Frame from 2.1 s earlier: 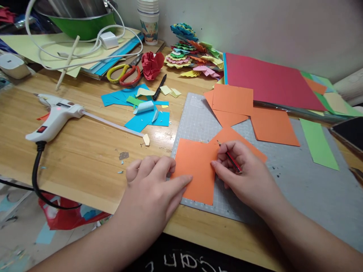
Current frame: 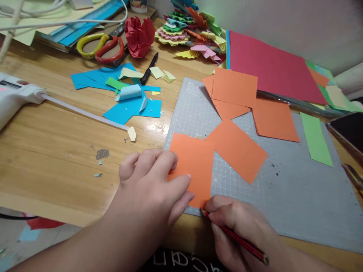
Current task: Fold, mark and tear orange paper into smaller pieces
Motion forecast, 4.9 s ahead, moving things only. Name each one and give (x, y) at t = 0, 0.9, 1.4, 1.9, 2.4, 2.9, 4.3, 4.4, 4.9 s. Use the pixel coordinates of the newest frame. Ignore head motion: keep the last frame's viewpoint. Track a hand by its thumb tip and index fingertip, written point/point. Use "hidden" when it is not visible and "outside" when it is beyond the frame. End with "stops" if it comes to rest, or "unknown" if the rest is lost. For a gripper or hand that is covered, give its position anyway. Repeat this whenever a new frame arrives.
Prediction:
red and black pencil: (234, 236) (236, 227) (263, 215) (189, 141) (189, 149) (187, 151) (187, 147) (202, 137) (201, 135)
orange paper sheet: (192, 168) (192, 168) (192, 168) (192, 168) (192, 168) (192, 168) (192, 168) (192, 168) (191, 177)
left hand: (188, 184)/(186, 182) (188, 184)/(186, 183) (180, 185)/(185, 185) (173, 185)/(183, 182) (166, 194)/(180, 183) (165, 192)/(179, 186) (170, 189)/(181, 186) (174, 188)/(184, 181) (175, 194)/(166, 191)
right hand: (220, 222)/(216, 235) (220, 219)/(218, 231) (240, 207)/(240, 215) (174, 147)/(171, 149) (176, 154)/(177, 155) (174, 156)/(174, 158) (175, 152)/(175, 156) (188, 139)/(186, 141) (186, 142)/(196, 140)

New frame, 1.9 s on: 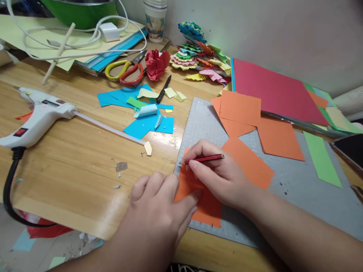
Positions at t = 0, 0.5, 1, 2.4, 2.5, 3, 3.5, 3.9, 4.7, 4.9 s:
red and black pencil: (204, 159) (203, 165) (201, 167) (202, 164) (218, 156) (214, 152) (296, 128) (307, 113) outside outside
orange paper sheet: (201, 192) (201, 192) (201, 192) (201, 192) (201, 192) (206, 194) (232, 142) (252, 108) (244, 112) (244, 112)
orange paper sheet: (248, 162) (248, 162) (248, 162) (248, 162) (248, 162) (248, 162) (248, 162) (248, 162) (239, 222) (235, 220)
left hand: (188, 200)/(196, 197) (179, 207)/(193, 198) (179, 206)/(192, 200) (183, 203)/(194, 201) (188, 202)/(197, 196) (188, 208)/(181, 205) (184, 201)/(178, 194) (181, 195)/(178, 191) (213, 258)/outside (188, 263)/outside
right hand: (190, 163)/(187, 164) (190, 169)/(192, 170) (189, 171)/(190, 173) (191, 168)/(192, 172) (204, 157)/(203, 159) (200, 158)/(209, 157) (274, 133)/(288, 127) (285, 118)/(300, 111) unknown

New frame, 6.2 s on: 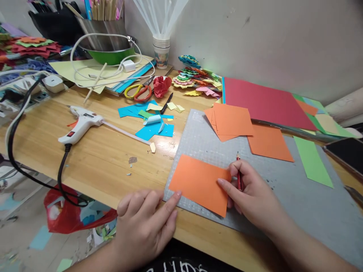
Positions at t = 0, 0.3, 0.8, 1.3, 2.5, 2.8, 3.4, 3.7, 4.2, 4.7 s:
red and black pencil: (239, 174) (238, 173) (238, 174) (237, 174) (237, 172) (235, 172) (277, 173) (236, 210) (233, 221) (226, 218)
left hand: (171, 206)/(181, 193) (166, 206)/(176, 196) (166, 204)/(175, 196) (164, 203)/(174, 195) (183, 190)/(171, 197) (182, 189)/(177, 193) (192, 196)/(194, 202) (193, 195)/(193, 201) (192, 193)/(193, 201) (191, 193)/(189, 202)
right hand: (219, 179)/(232, 181) (218, 177)/(232, 179) (220, 178)/(233, 180) (218, 179)/(230, 179) (219, 180)/(227, 181) (220, 181)/(226, 182) (264, 168)/(242, 165) (225, 210)/(224, 214) (216, 216)/(212, 213) (213, 214)/(209, 214)

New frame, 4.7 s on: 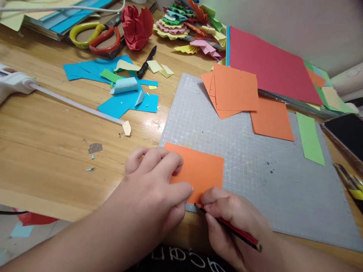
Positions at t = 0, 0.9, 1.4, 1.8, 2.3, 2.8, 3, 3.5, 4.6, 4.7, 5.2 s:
red and black pencil: (229, 226) (229, 222) (227, 228) (240, 184) (183, 140) (185, 144) (184, 145) (186, 144) (181, 144) (186, 142) (181, 143)
left hand: (181, 190)/(178, 201) (181, 189)/(178, 200) (181, 191)/(178, 201) (181, 193)/(186, 196) (159, 174)/(164, 179) (154, 169)/(162, 172) (156, 170)/(162, 173) (157, 170)/(163, 171) stops
right hand: (209, 217)/(205, 224) (210, 216)/(209, 226) (208, 217)/(211, 230) (221, 180)/(216, 184) (172, 147)/(170, 147) (172, 150)/(171, 150) (171, 150)/(170, 151) (173, 147)/(174, 150) (169, 149)/(170, 152) (172, 146)/(173, 149) (169, 148)/(170, 152)

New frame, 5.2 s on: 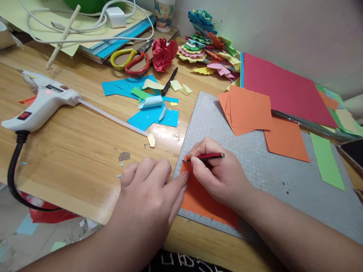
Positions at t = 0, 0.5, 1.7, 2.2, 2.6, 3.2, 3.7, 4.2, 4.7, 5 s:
red and black pencil: (204, 157) (236, 152) (278, 150) (282, 144) stops
orange paper sheet: (206, 195) (206, 195) (307, 135) (288, 165) (255, 171) (256, 168) (253, 165) (255, 165) stops
left hand: (181, 183)/(185, 181) (182, 201)/(168, 195) (295, 132)/(261, 132) (266, 155)/(294, 147) (253, 182)/(239, 184) (264, 185)/(274, 188) (254, 184)/(272, 192) (257, 186)/(275, 191) (251, 183)/(273, 188) (248, 181)/(272, 188)
right hand: (192, 161)/(195, 165) (228, 155)/(232, 155) (305, 156)/(288, 144) (324, 196)/(318, 199) (285, 185)/(296, 200) (267, 171)/(272, 175) (268, 170)/(267, 168) (294, 174)/(277, 170) stops

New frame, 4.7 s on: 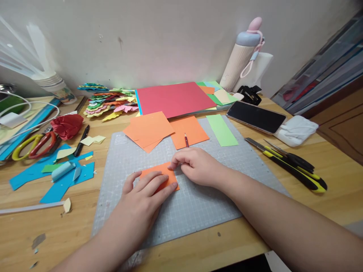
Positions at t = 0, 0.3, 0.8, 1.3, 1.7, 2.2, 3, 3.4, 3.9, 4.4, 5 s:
orange paper sheet: (159, 177) (160, 177) (160, 177) (159, 177) (159, 177) (158, 178) (159, 179) (157, 182) (156, 187) (157, 190) (156, 231)
left hand: (158, 195)/(178, 187) (157, 194)/(178, 187) (156, 194)/(178, 186) (157, 194)/(178, 186) (159, 194)/(178, 187) (158, 194)/(179, 185) (173, 204)/(178, 194) (164, 209)/(162, 209) (145, 209)/(139, 215) (151, 192)/(154, 194) (156, 210)/(150, 226)
right hand: (185, 165)/(173, 171) (185, 165)/(173, 171) (185, 165)/(173, 171) (188, 169)/(180, 179) (191, 171)/(183, 180) (190, 172)/(182, 182) (182, 187)/(178, 187) (180, 194)/(178, 194) (183, 188)/(180, 190) (164, 189)/(166, 194) (167, 208)/(170, 215)

